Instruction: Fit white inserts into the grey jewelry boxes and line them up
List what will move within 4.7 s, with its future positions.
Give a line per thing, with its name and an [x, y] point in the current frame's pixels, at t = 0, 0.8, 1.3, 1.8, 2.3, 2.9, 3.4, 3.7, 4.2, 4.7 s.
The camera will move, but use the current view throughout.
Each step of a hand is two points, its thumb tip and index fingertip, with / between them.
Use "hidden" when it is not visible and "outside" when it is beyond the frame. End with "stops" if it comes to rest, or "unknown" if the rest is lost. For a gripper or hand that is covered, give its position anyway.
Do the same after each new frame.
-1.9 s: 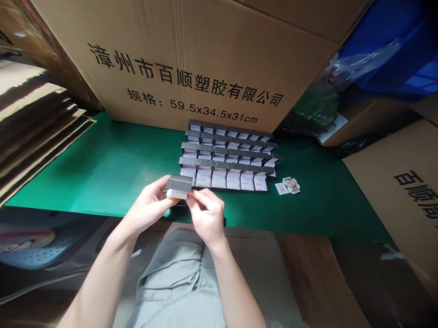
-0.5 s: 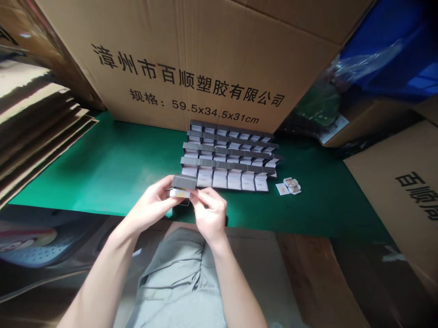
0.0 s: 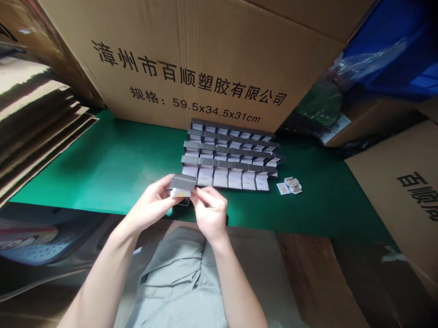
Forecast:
grey hinged jewelry box: [182, 190] [183, 190] [185, 191] [186, 194] [189, 200] [194, 198] [199, 202] [199, 202] [199, 197] [197, 197]
left hand: [191, 194]/[186, 188] [189, 193]/[191, 184] [191, 193]/[192, 186] [189, 195]/[191, 189] [186, 197]/[193, 184] [183, 199]/[195, 190] [189, 203]/[204, 192] [187, 201]/[202, 191] [190, 200]/[199, 187] [186, 199]/[198, 189]
right hand: [192, 192]/[186, 192] [192, 193]/[187, 192] [193, 194]/[188, 194] [193, 194]/[197, 198] [189, 193]/[191, 185] [203, 198]/[193, 183] [207, 203]/[197, 188] [207, 203]/[196, 186] [210, 200]/[203, 182] [206, 200]/[199, 179]

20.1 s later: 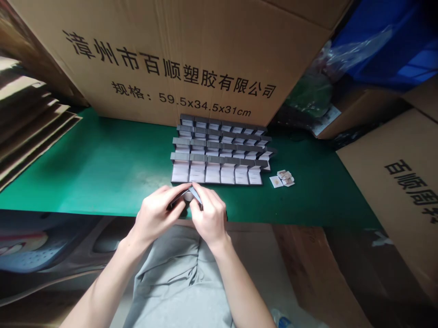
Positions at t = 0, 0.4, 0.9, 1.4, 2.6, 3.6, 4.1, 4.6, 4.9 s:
grey hinged jewelry box: [189, 196] [191, 201] [191, 211] [192, 210] [191, 206] [189, 206] stops
flat white insert card: [276, 181] [276, 181] [276, 181] [276, 181] [275, 181] [219, 192] [208, 188] [188, 198] [186, 194]
left hand: [182, 198]/[189, 185] [190, 205]/[192, 191] [187, 196]/[183, 200] [189, 199]/[192, 196] [189, 196]/[189, 192] [186, 197]/[186, 191] stops
right hand: [198, 197]/[190, 183] [207, 195]/[205, 178] [196, 197]/[191, 186] [200, 200]/[191, 183] [267, 188]/[269, 180] [225, 193]/[226, 191] [213, 190]/[212, 184] [199, 198]/[193, 195] [194, 197]/[186, 194]

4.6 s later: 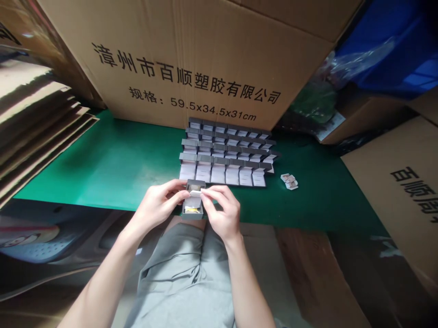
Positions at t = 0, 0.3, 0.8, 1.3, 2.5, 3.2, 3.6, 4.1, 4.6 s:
white padded insert: [289, 181] [289, 181] [289, 181] [289, 181] [289, 181] [288, 185] [283, 193] [282, 195] [230, 212]
right hand: [205, 196]/[199, 193] [201, 195]/[193, 192] [207, 194]/[197, 190] [205, 193]/[197, 192] [200, 201]/[200, 181] [283, 187]/[287, 188] [290, 191]/[289, 191] [283, 201]/[285, 190] [233, 218]/[230, 207]

